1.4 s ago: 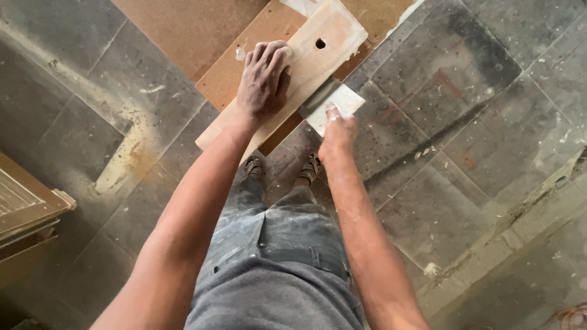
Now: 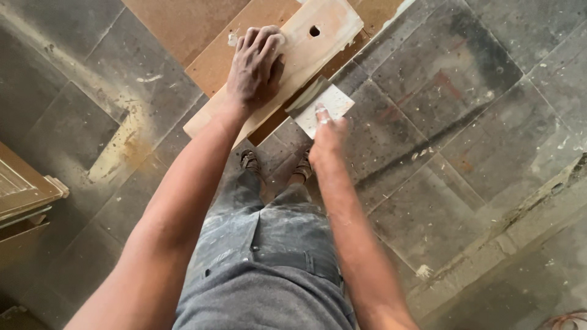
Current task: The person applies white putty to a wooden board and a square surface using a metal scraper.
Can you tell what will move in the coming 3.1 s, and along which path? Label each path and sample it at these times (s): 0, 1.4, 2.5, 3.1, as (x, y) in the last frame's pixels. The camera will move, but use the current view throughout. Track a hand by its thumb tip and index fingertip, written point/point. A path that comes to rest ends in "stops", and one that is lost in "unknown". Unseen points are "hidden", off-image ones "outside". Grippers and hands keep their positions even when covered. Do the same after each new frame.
square metal putty scraper: (320, 107) (273, 125) (293, 123) (294, 126)
left hand: (282, 59)/(280, 42) (282, 48)/(279, 31) (274, 29)/(271, 9) (280, 38)/(274, 14)
right hand: (319, 104)/(318, 105) (265, 129)/(269, 135) (288, 129)/(287, 121) (292, 124)/(290, 121)

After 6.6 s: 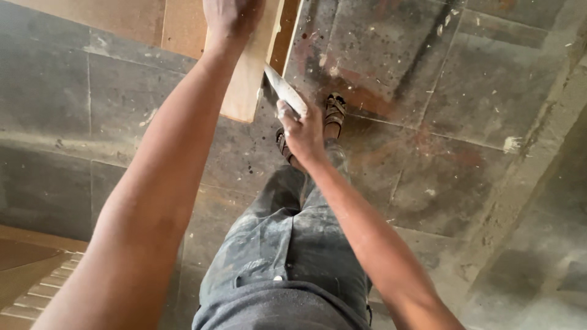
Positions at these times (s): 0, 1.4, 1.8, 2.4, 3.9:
square metal putty scraper: (285, 91) (287, 89) (279, 131) (262, 120) (264, 180)
right hand: (280, 105)/(275, 90) (285, 101)/(285, 89) (273, 137)/(270, 123) (261, 140)/(248, 124) (304, 195)/(282, 180)

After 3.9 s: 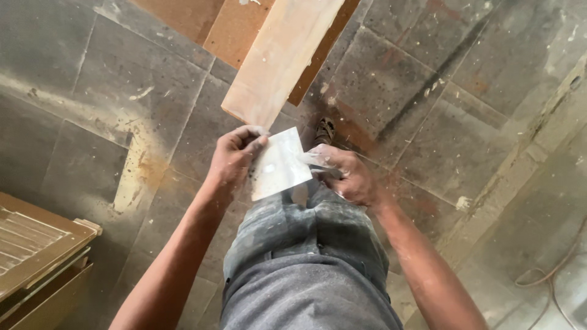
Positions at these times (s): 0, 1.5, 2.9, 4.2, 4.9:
square metal putty scraper: (280, 164) (273, 149) (340, 74) (347, 94) (391, 43)
left hand: (267, 139)/(269, 139) (253, 131)/(256, 124) (310, 65)/(314, 59) (326, 71)/(334, 65) (376, 79)/(372, 79)
right hand: (316, 180)/(301, 161) (298, 130)/(294, 105) (393, 18)/outside (360, 99)/(355, 78) (397, 67)/(391, 51)

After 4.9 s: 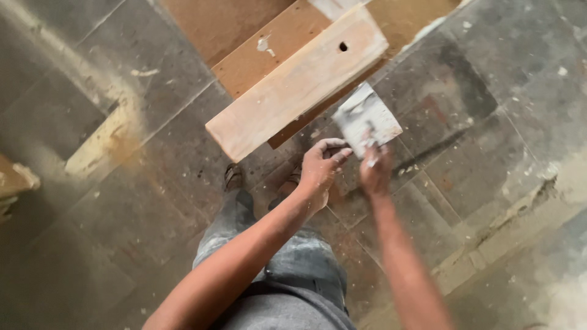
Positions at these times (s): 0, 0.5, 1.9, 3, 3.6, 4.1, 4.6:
square metal putty scraper: (367, 120) (387, 96) (423, 70) (391, 84) (431, 53) (410, 97) (387, 112)
left hand: (343, 148)/(341, 145) (311, 143)/(312, 133) (328, 113)/(327, 95) (337, 116)/(334, 106) (336, 117)/(332, 106) (328, 122)/(325, 110) (325, 127)/(320, 117)
right hand: (366, 143)/(365, 127) (397, 107)/(380, 90) (436, 82)/(434, 74) (392, 94)/(387, 91) (443, 62)/(433, 46) (421, 104)/(404, 99) (397, 120)/(385, 117)

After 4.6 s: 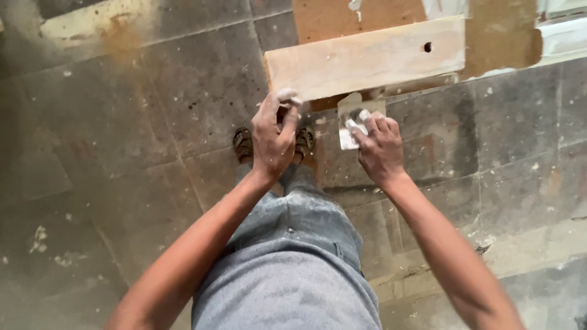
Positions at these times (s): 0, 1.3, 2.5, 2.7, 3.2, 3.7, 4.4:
square metal putty scraper: (360, 122) (366, 113) (403, 120) (408, 106) (343, 139) (363, 149) (320, 165)
left hand: (295, 105)/(294, 93) (296, 107)/(299, 93) (291, 105)/(294, 93) (295, 109)/(297, 97) (294, 111)/(297, 100) (337, 163)/(332, 159) (312, 145)/(311, 144)
right hand: (365, 134)/(356, 125) (369, 131)/(368, 130) (400, 132)/(400, 127) (409, 116)/(408, 105) (347, 148)/(342, 135) (380, 178)/(376, 161) (343, 211)/(338, 184)

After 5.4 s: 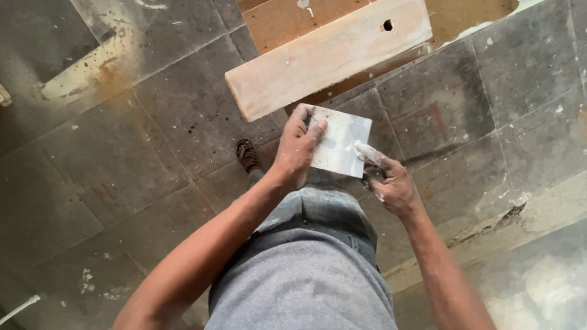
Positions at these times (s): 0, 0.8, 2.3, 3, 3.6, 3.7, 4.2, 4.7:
square metal putty scraper: (338, 142) (310, 79) (324, 75) (316, 69) (314, 74) (316, 73) (318, 107) (327, 61)
left hand: (328, 119)/(326, 118) (287, 63)/(289, 61) (308, 53)/(310, 54) (302, 47)/(303, 49) (299, 53)/(300, 52) (299, 54)/(300, 52) (310, 80)/(310, 78) (312, 35)/(312, 27)
right hand: (370, 177)/(358, 149) (401, 68)/(419, 49) (339, 94)/(337, 84) (432, 48)/(443, 36) (335, 81)/(348, 74) (311, 88)/(327, 81) (322, 132)/(343, 104) (414, 79)/(418, 59)

